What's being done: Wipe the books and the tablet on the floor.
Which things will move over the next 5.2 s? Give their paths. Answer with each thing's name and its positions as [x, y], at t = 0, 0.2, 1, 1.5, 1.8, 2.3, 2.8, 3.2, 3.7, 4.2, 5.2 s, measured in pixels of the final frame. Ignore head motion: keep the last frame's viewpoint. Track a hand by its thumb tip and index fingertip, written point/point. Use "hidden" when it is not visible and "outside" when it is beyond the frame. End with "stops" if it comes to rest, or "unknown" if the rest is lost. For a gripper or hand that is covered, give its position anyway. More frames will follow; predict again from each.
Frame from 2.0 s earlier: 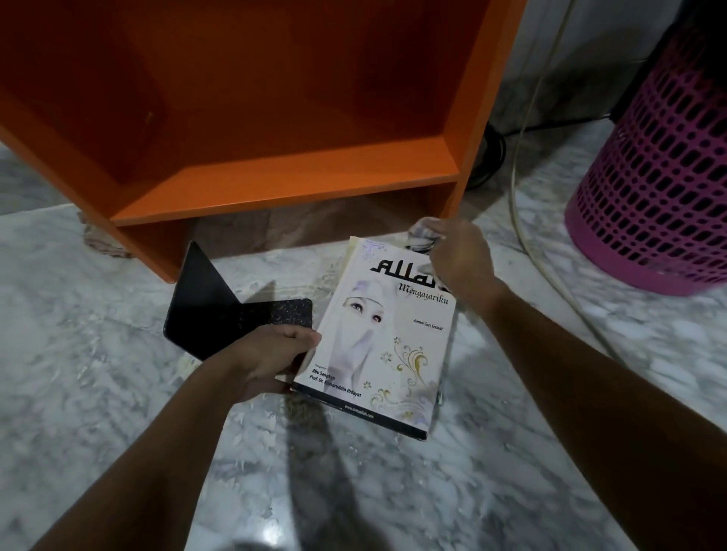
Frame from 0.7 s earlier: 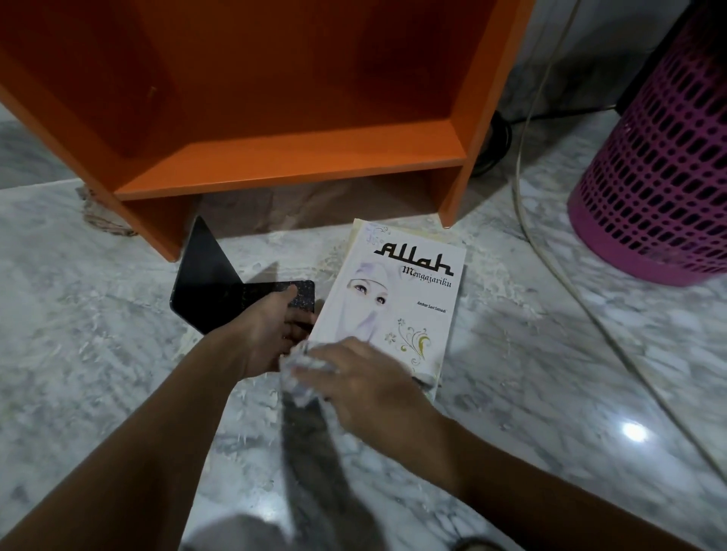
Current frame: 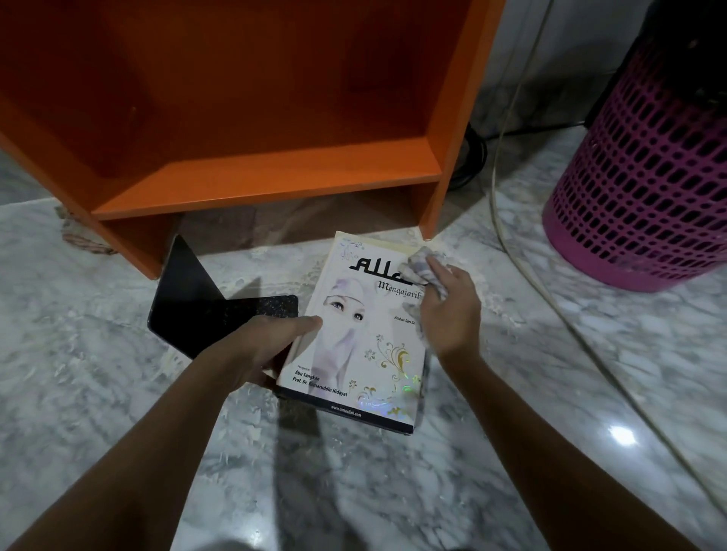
white striped cloth: [423, 270] [421, 271] [418, 105] hidden hidden outside outside outside [371, 202] [333, 350] [373, 219]
white Allah book: [361, 332] [356, 332] [344, 202] outside outside outside outside outside outside hidden hidden
cream Kompilasi Hukum Telematika book: hidden hidden [347, 351] [347, 351] [347, 351] [347, 351] [347, 351] [347, 351] [347, 351] [347, 351] [342, 294]
left hand: [321, 323]/[314, 343] [342, 309]/[326, 330] [316, 125]/[304, 107] unknown
right hand: [436, 289]/[434, 259] [430, 291]/[428, 260] [449, 118]/[423, 50] unknown

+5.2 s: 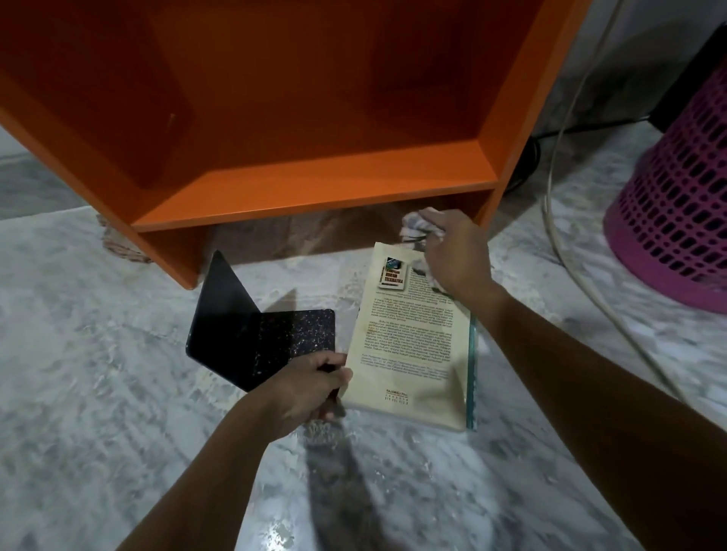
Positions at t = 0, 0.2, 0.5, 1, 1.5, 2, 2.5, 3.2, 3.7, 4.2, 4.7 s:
white striped cloth: [418, 229] [357, 289] [420, 260] [457, 290] [444, 298] [515, 333] [537, 306] [470, 271] [416, 252] [346, 421] [456, 295]
cream Kompilasi Hukum Telematika book: [411, 339] [410, 340] [409, 342] [425, 342] [437, 359] [485, 367] [485, 377] [451, 367] [421, 372] [433, 359] [410, 372]
left hand: [348, 373]/[354, 362] [348, 371]/[354, 363] [344, 362]/[357, 370] [376, 337]/[361, 359] [379, 321]/[341, 321] [515, 390]/[485, 341] [477, 370]/[447, 368] [356, 355]/[361, 373] [330, 345]/[350, 366] [349, 344]/[356, 365] [383, 347]/[374, 361]
right hand: [434, 231]/[415, 213] [381, 299]/[350, 278] [433, 273]/[416, 246] [472, 304]/[464, 277] [452, 304]/[451, 278] [509, 294]/[492, 296] [544, 303]/[536, 279] [494, 286]/[472, 252] [426, 271]/[409, 239] [377, 434]/[342, 424] [473, 311]/[465, 279]

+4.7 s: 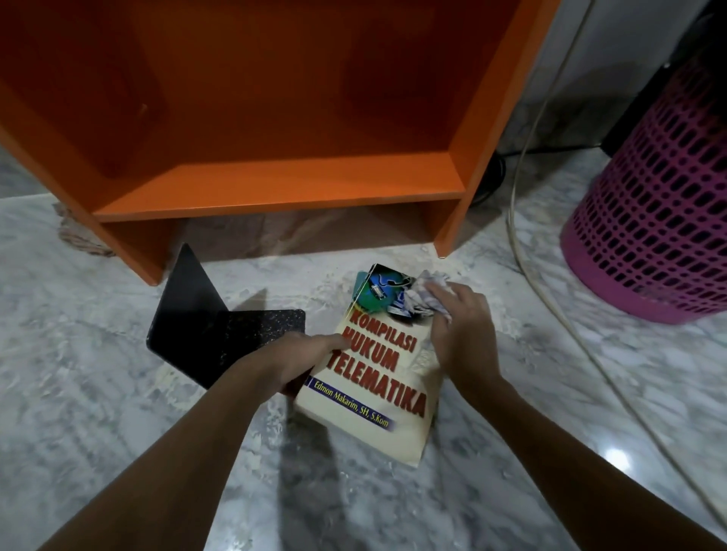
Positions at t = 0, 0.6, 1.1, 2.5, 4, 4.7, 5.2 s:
white striped cloth: [425, 298] [440, 290] [440, 116] outside [414, 326] [337, 332] [334, 400]
cream Kompilasi Hukum Telematika book: [375, 361] [380, 349] [319, 190] outside hidden hidden hidden
left hand: [353, 346]/[343, 361] [377, 328]/[363, 323] [311, 157]/[284, 149] unknown
right hand: [440, 314]/[433, 283] [460, 300]/[454, 268] [473, 137]/[437, 76] outside [429, 319]/[419, 294] [357, 330]/[319, 317] [364, 409]/[330, 397]

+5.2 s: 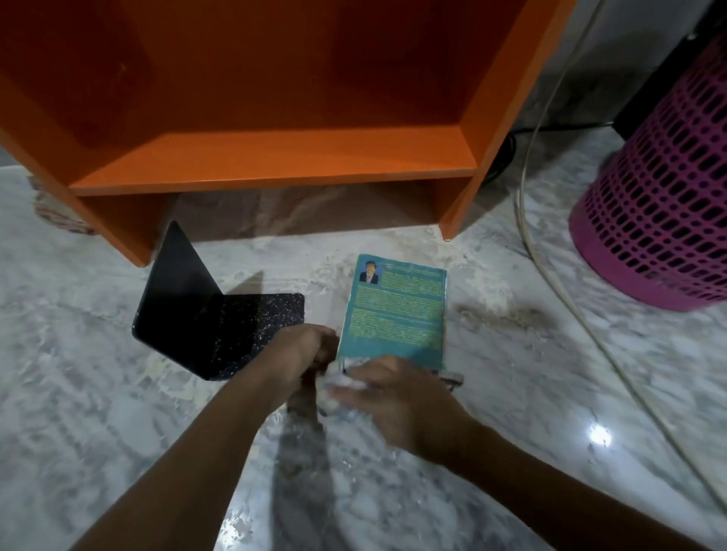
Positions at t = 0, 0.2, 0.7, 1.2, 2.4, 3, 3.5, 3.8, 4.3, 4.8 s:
white striped cloth: [336, 389] [409, 298] [419, 299] [488, 278] [403, 263] [364, 298] [311, 492] [435, 296] [432, 314] [441, 228]
teal Arbitrase Online book: [393, 327] [393, 327] [389, 333] [403, 275] [378, 344] [388, 375] [383, 369] [385, 373] [390, 364] [365, 277]
left hand: [332, 342]/[343, 344] [341, 334]/[347, 347] [358, 327]/[344, 340] [407, 308]/[408, 277] [324, 300]/[335, 339] [343, 298]/[357, 314] [339, 302]/[340, 315] [337, 303]/[331, 321] [369, 333]/[363, 335] [358, 257]/[361, 220]
right hand: [368, 398]/[332, 385] [413, 319]/[408, 284] [439, 308]/[428, 278] [506, 260]/[493, 240] [417, 277]/[397, 248] [389, 320]/[367, 285] [333, 480]/[313, 477] [451, 305]/[434, 283] [447, 325]/[439, 294] [461, 243]/[451, 204]

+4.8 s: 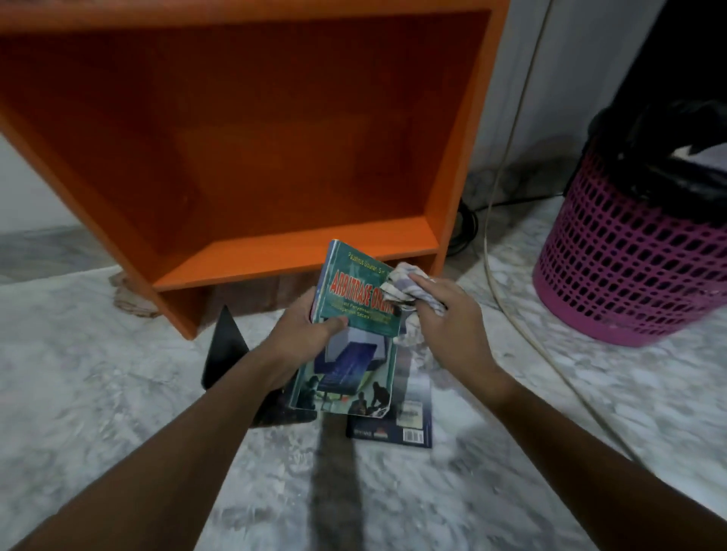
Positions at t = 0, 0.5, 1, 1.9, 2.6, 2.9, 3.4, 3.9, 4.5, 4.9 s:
white striped cloth: [407, 291] outside outside outside outside [372, 193] [410, 362] [397, 319] [361, 335] [352, 431]
teal Arbitrase Online book: [352, 329] outside outside outside outside stops
left hand: [348, 316]/[349, 290] outside outside outside outside [323, 170]/[322, 178] [356, 399]/[352, 406] [351, 412]/[350, 403] [353, 411]/[349, 405] [346, 405]/[346, 407]
right hand: [422, 300]/[412, 274] outside outside outside outside [376, 170]/[364, 136] [419, 359]/[409, 344] [414, 329]/[396, 309] [376, 353]/[354, 330] [378, 437]/[349, 442]

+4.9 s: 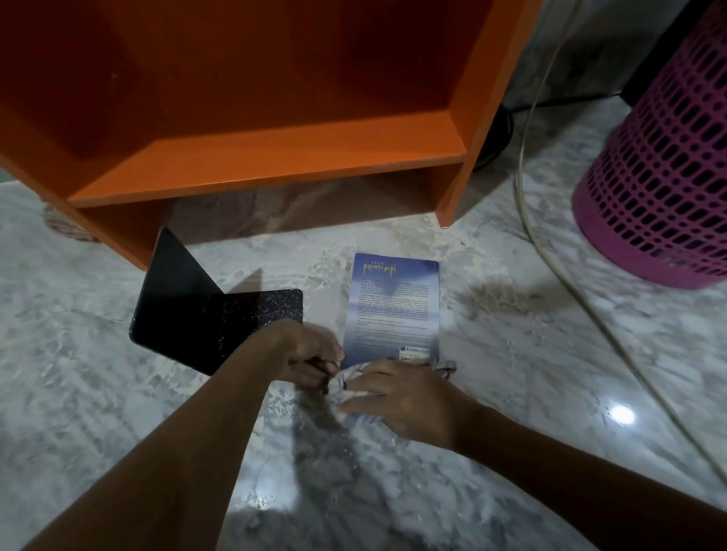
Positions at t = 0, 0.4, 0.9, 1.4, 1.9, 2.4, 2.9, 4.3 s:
white striped cloth: [346, 389] [368, 330] [447, 234] [464, 256] [476, 253] [449, 259] [411, 91] [330, 135]
blue Pemimpi book: [392, 318] [392, 318] [392, 318] [390, 323] [394, 316] [339, 296] [303, 205] [237, 301]
left hand: [340, 357]/[340, 359] [340, 356]/[340, 362] [394, 322]/[356, 288] [452, 351]/[373, 292] [447, 338]/[372, 280] [338, 290]/[339, 275] [299, 185]/[319, 167] [249, 256]/[273, 232]
right hand: [378, 396]/[343, 400] [394, 334]/[357, 320] [470, 234]/[449, 209] [487, 255]/[472, 229] [494, 244]/[482, 221] [466, 241]/[455, 217] [430, 35]/outside [353, 189]/[358, 84]

